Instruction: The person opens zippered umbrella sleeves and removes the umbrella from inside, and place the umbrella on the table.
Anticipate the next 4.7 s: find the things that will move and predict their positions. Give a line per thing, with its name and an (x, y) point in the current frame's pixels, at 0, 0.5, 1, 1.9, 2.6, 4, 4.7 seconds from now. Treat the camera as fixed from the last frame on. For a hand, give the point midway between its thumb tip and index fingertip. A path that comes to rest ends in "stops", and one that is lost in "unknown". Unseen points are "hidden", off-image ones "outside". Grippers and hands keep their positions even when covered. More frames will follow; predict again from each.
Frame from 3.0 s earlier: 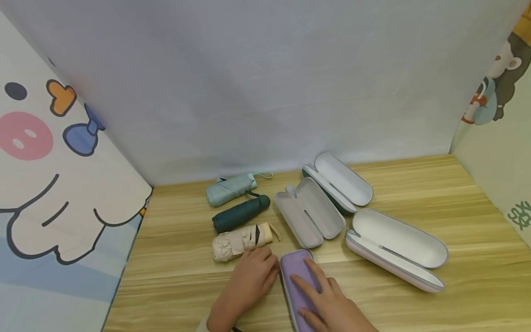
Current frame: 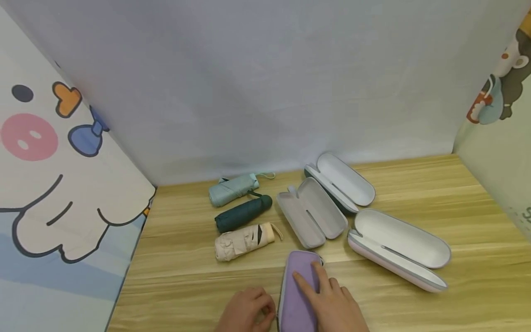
purple zippered umbrella case: (300, 294) (300, 294) (300, 291) (300, 289) (305, 289) (307, 283) (307, 282)
left hand: (270, 304) (265, 287) (267, 270) (274, 258) (272, 260) (262, 279) (277, 295)
right hand: (291, 292) (306, 283) (306, 285) (299, 285) (300, 284) (303, 278) (303, 277)

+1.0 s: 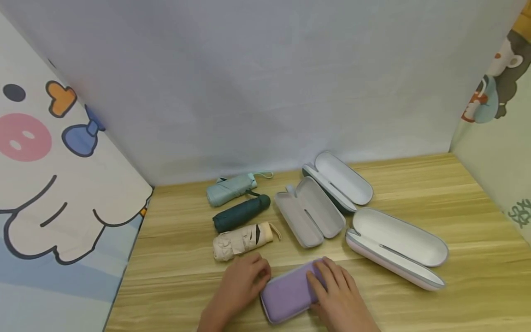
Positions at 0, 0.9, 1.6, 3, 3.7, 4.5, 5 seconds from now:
purple zippered umbrella case: (299, 290) (299, 288) (303, 288) (305, 283) stops
left hand: (266, 270) (272, 258) (270, 260) (261, 279) (275, 295) (292, 302) (303, 305)

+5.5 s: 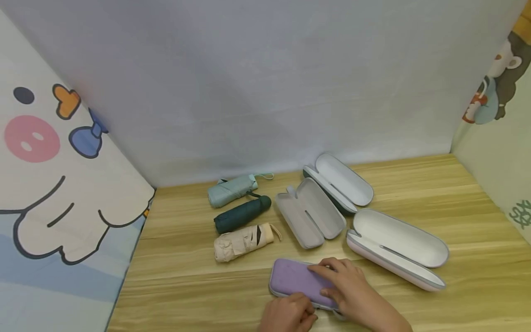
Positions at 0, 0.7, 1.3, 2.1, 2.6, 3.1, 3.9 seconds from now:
purple zippered umbrella case: (307, 285) (309, 285) (302, 288) (305, 298) (307, 302) (309, 305) (306, 311)
left hand: (309, 307) (287, 284) (271, 256) (296, 271) (303, 280) (304, 284) (304, 289)
right hand: (308, 273) (314, 277) (311, 286) (310, 322) (312, 328) outside outside

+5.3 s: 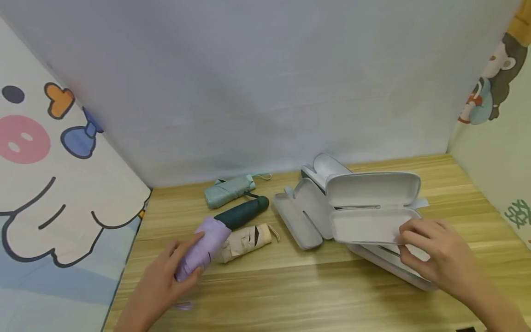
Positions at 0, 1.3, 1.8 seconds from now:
purple zippered umbrella case: (375, 207) (427, 191) (428, 190)
purple folded umbrella: (202, 251) (181, 263) (180, 261)
left hand: (205, 246) (187, 251) (186, 252)
right hand: (388, 241) (424, 217) (426, 215)

